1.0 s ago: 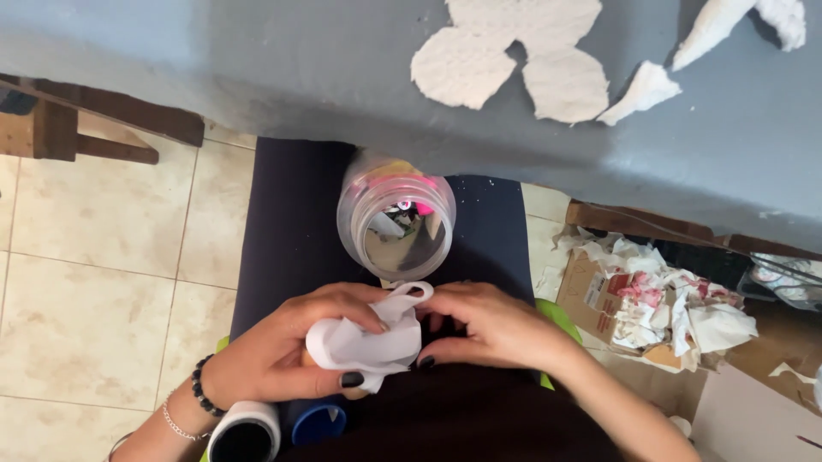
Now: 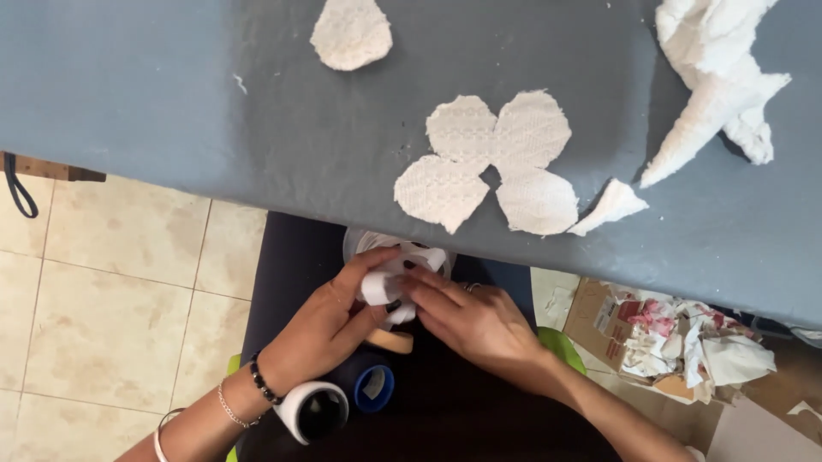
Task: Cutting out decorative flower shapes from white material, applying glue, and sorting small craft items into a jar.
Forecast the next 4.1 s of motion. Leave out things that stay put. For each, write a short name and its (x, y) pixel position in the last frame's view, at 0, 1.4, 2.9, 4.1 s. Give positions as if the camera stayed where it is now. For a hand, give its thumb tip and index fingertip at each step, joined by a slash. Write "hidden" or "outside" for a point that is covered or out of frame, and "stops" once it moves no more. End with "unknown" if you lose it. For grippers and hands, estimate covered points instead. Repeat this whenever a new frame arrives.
white fabric strip: (396, 280) (379, 307) stops
dark thread spool with blue core: (371, 386) (301, 401) (338, 373) (338, 373)
white thread spool: (313, 412) (313, 412) (414, 339) (413, 282)
round tan lid: (389, 340) (389, 340) (389, 340) (329, 306)
left hand: (384, 307)/(399, 251) (303, 342)/(340, 353) (406, 372)/(427, 350) (318, 331)/(305, 327)
right hand: (424, 307)/(405, 287) (362, 378)/(352, 333) (470, 307)/(459, 293) (435, 304)/(446, 259)

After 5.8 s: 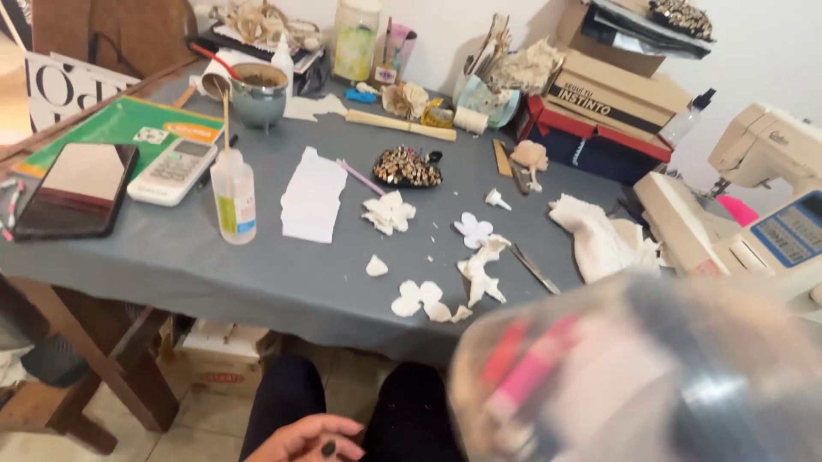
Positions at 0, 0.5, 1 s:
clear plastic jar: (629, 379) outside outside
right hand: (621, 419)/(614, 433) outside outside

